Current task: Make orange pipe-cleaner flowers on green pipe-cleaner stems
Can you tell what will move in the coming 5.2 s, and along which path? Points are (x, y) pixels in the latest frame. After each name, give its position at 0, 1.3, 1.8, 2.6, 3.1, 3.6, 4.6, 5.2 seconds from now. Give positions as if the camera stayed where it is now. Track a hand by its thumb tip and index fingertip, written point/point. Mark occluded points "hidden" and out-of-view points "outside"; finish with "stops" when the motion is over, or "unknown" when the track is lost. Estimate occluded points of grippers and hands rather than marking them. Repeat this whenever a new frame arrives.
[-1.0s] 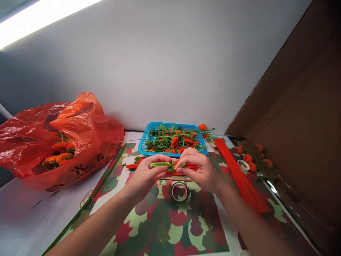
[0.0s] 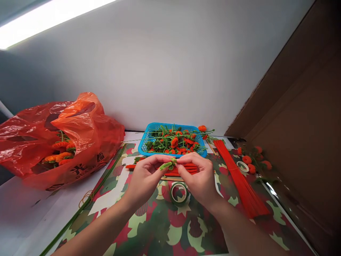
small orange pipe-cleaner flower with green stem: (171, 164) (175, 168) (170, 161) (169, 159) (171, 161) (176, 166) (178, 170) (174, 162)
left hand: (173, 165)/(174, 163) (168, 171)/(175, 170) (173, 162)/(172, 165) (171, 159)/(169, 161) (170, 163)/(171, 163) (169, 169)/(175, 166) (179, 174)/(179, 172) (175, 168)/(173, 163)
right hand: (179, 163)/(176, 165) (176, 165)/(181, 163) (175, 163)/(174, 166) (178, 159)/(176, 157) (176, 161)/(175, 164) (173, 162)/(174, 170) (179, 155)/(174, 165) (177, 167)/(175, 163)

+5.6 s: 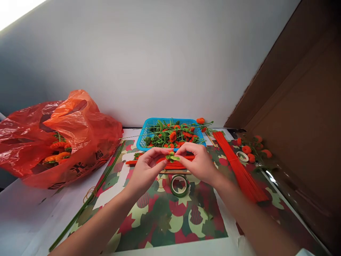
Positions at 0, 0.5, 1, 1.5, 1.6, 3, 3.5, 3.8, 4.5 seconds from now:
left hand: (170, 158)/(169, 155) (170, 158)/(168, 157) (167, 158)/(167, 157) (169, 157)/(167, 154) (169, 157)/(167, 153) (167, 165)/(167, 170) (167, 155)/(166, 156) (169, 156)/(163, 153) (167, 152)/(165, 153)
right hand: (175, 155)/(176, 159) (175, 154)/(177, 159) (174, 154)/(175, 159) (174, 153)/(174, 158) (174, 153)/(174, 157) (171, 161)/(173, 168) (177, 150)/(177, 157) (175, 154)/(175, 159) (174, 153)/(173, 157)

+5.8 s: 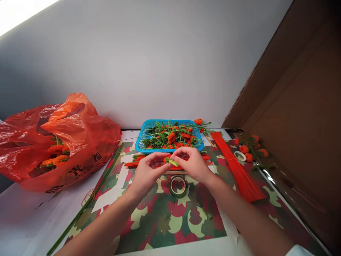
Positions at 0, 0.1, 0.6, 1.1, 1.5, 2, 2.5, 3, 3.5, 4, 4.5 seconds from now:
left hand: (174, 166)/(170, 156) (174, 166)/(171, 157) (168, 164)/(171, 162) (164, 164)/(165, 166) (163, 162)/(163, 165) (162, 163)/(165, 164) (166, 164)/(169, 164) (171, 157)/(170, 161) (171, 158)/(170, 159) (173, 161)/(171, 161) (173, 164)/(173, 162)
right hand: (171, 157)/(171, 160) (171, 158)/(172, 162) (172, 157)/(174, 162) (170, 161)/(172, 163) (169, 163)/(169, 163) (166, 163)/(170, 161) (167, 162)/(170, 160) (171, 163)/(169, 144) (173, 162)/(172, 160) (175, 160)/(178, 166) (178, 164)/(186, 168)

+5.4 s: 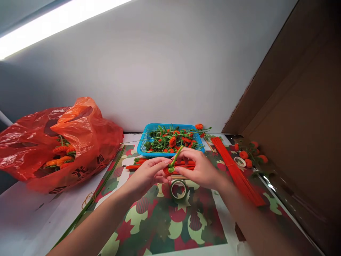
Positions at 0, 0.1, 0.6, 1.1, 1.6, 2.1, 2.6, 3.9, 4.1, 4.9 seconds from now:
small orange pipe-cleaner flower with green stem: (172, 166) (171, 168) (172, 168) (172, 166) (169, 157) (171, 163) (171, 169) (166, 178) (167, 170) (166, 164)
left hand: (172, 161)/(174, 164) (172, 162)/(174, 167) (172, 171)/(176, 163) (176, 170)/(174, 165) (171, 164)/(168, 158) (166, 167)/(168, 163) (168, 164)/(171, 161) (170, 169)/(170, 172) (171, 164)/(171, 168) (167, 161)/(169, 159)
right hand: (176, 169)/(175, 167) (175, 169)/(174, 167) (173, 169)/(173, 170) (173, 164)/(174, 169) (172, 162)/(172, 163) (170, 163)/(172, 166) (173, 165)/(174, 170) (173, 171)/(179, 179) (173, 167)/(177, 176) (172, 164)/(173, 168)

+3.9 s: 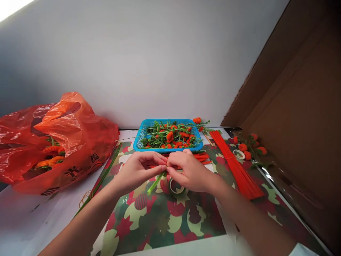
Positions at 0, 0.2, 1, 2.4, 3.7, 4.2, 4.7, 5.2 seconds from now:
small orange pipe-cleaner flower with green stem: (163, 175) (164, 166) (163, 160) (170, 164) (173, 164) (171, 162) (169, 158) (168, 158)
left hand: (167, 166)/(167, 169) (167, 160)/(168, 164) (164, 157)/(165, 155) (166, 161)/(168, 163) (175, 168)/(176, 165) (170, 163)/(171, 158) (169, 160)/(167, 154) (169, 159)/(167, 159)
right hand: (170, 167)/(177, 175) (170, 163)/(175, 172) (169, 160)/(170, 164) (173, 157)/(172, 163) (169, 156)/(169, 158) (174, 154)/(171, 149) (170, 163)/(169, 159) (170, 160)/(169, 160)

